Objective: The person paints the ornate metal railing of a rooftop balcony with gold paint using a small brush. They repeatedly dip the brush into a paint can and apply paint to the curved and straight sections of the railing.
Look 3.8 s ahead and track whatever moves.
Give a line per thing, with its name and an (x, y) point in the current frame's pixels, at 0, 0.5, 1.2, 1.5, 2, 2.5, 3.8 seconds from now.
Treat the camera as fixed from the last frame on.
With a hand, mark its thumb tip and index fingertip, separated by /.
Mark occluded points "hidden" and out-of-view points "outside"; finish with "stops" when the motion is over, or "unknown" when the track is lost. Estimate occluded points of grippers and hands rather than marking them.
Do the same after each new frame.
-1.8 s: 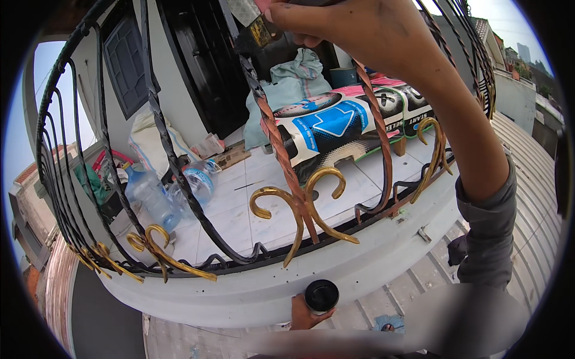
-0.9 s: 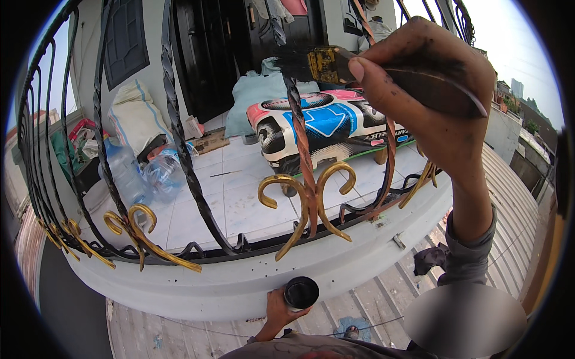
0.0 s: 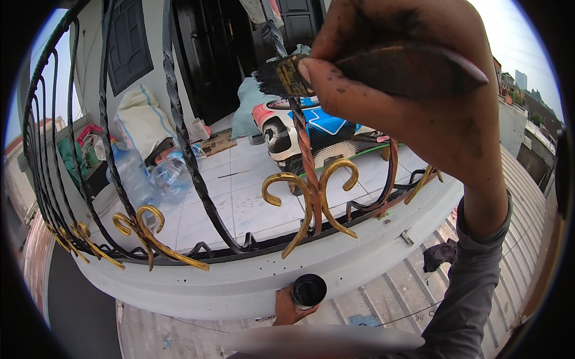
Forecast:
paintbrush with yellow ferrule: (305, 75) (331, 85) (361, 99) (356, 109) (364, 89) (377, 135) (296, 139)
small can of black paint: (308, 292) (305, 292) (303, 293) (302, 293) (302, 295) (309, 293) (323, 289)
right hand: (328, 85)/(342, 73) (351, 95)/(373, 87) (369, 119)/(388, 115) (370, 122)/(385, 120) (373, 113)/(389, 106) (377, 129)/(397, 125) (286, 106)/(315, 116)

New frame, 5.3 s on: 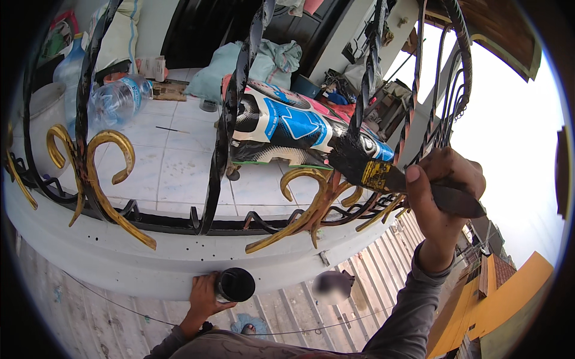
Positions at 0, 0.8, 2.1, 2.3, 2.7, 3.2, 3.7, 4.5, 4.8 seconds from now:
paintbrush with yellow ferrule: (392, 179) (393, 198) (393, 200) (390, 212) (406, 247) (287, 300) (251, 293) (252, 287) (260, 287)
small can of black paint: (234, 286) (232, 286) (228, 286) (228, 287) (213, 280) (210, 282) (227, 290) (233, 289) (225, 287)
left hand: (235, 303)/(216, 276) (236, 303)/(213, 274) (233, 303)/(211, 274) (233, 304)/(211, 275) (224, 298)/(203, 271) (223, 299)/(202, 273) (233, 305)/(216, 275) (236, 305)/(217, 273) (232, 302)/(213, 272)
right hand: (415, 158)/(428, 180) (404, 196)/(419, 223) (391, 214)/(409, 228) (392, 217)/(410, 233) (437, 256)/(422, 254) (304, 298)/(300, 303) (249, 296)/(256, 293) (248, 292)/(253, 286) (264, 290)/(267, 285)

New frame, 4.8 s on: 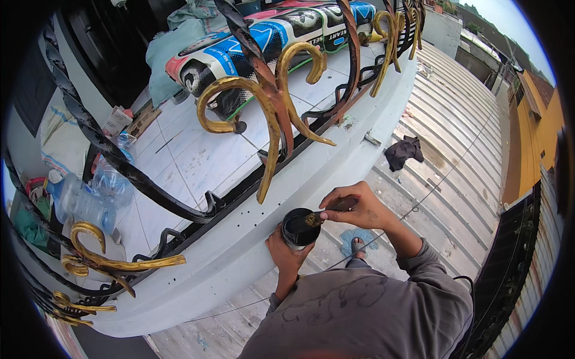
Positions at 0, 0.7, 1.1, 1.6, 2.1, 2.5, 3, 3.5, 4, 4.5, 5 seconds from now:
paintbrush with yellow ferrule: (319, 216) (319, 222) (323, 224) (314, 213) (314, 210) (315, 215) (314, 226) (320, 230) (324, 229) (326, 227) (328, 226)
small can of black paint: (300, 229) (288, 233) (279, 238) (264, 231) (267, 230) (268, 228) (274, 240) (280, 243) stops
left hand: (315, 239)/(281, 224) (317, 241)/(292, 225) (313, 236)/(289, 219) (313, 225)/(290, 207) (313, 222)/(289, 205) (312, 224)/(288, 207) (311, 233)/(284, 216) (307, 245)/(278, 230) (306, 246)/(275, 233) stops
right hand: (324, 217)/(324, 209) (323, 229)/(323, 224) (322, 228)/(320, 221) (325, 227)/(324, 220) (327, 224)/(327, 222) (324, 227)/(317, 223) (319, 230)/(316, 225) (324, 234)/(322, 228) (326, 234)/(328, 228) (328, 235)/(331, 228) (330, 234)/(333, 228)

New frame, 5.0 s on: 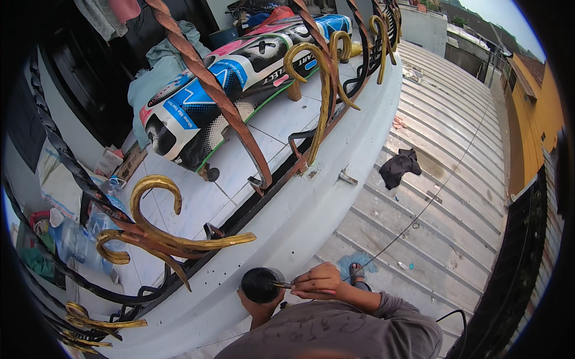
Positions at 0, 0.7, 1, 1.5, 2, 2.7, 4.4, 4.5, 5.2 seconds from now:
paintbrush with yellow ferrule: (289, 285) (312, 270) (363, 210) (140, 283) (110, 256) (128, 270) (76, 253) (78, 254) (56, 259)
small can of black paint: (262, 286) (271, 281) (276, 277) (280, 275) (280, 274) (280, 274) (289, 270) stops
left hand: (285, 293)/(251, 279) (289, 290)/(265, 275) (291, 287)/(265, 275) (293, 287)/(263, 272) (293, 287)/(263, 272) (294, 288)/(262, 272) (300, 287)/(267, 272) stops
right hand: (292, 292)/(293, 289) (320, 270)/(329, 260) (388, 219)/(390, 197) (185, 312)/(160, 344) (160, 296)/(133, 322) (158, 283)/(132, 313) (61, 235)/(41, 254) (65, 237)/(44, 251) (50, 254)/(44, 280)

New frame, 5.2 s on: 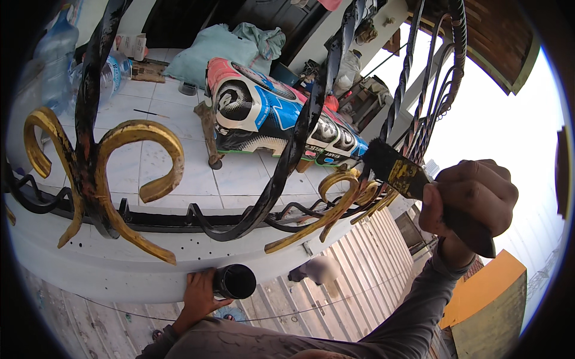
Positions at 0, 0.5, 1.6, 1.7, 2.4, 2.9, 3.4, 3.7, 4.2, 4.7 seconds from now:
paintbrush with yellow ferrule: (416, 182) (395, 241) (392, 215) (374, 231) (403, 221) (381, 255) (340, 282) (364, 245) (408, 199) (422, 18)
small can of black paint: (234, 282) (232, 283) (225, 282) (224, 282) (223, 283) (206, 272) (213, 281) (214, 281) (212, 279) (218, 278)
left hand: (231, 302)/(212, 272) (230, 302)/(211, 271) (228, 300)/(207, 270) (227, 300)/(208, 270) (225, 301)/(209, 271) (214, 293)/(195, 263) (224, 298)/(205, 271) stops
right hand: (421, 180)/(434, 189) (404, 241)/(418, 247) (395, 232)/(407, 245) (384, 241)/(396, 252) (413, 227)/(421, 240) (384, 259)/(389, 267) (353, 291)/(349, 284) (350, 267)/(375, 262) (407, 201)/(418, 192) (458, 24)/(451, 24)

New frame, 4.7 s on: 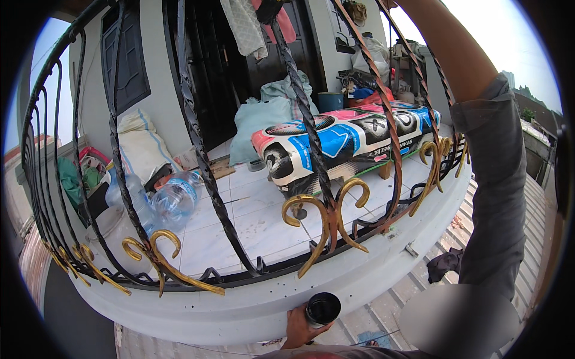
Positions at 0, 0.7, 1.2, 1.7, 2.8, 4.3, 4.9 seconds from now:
paintbrush with yellow ferrule: (272, 5) hidden hidden (373, 316) (336, 314) (355, 312) (340, 320)

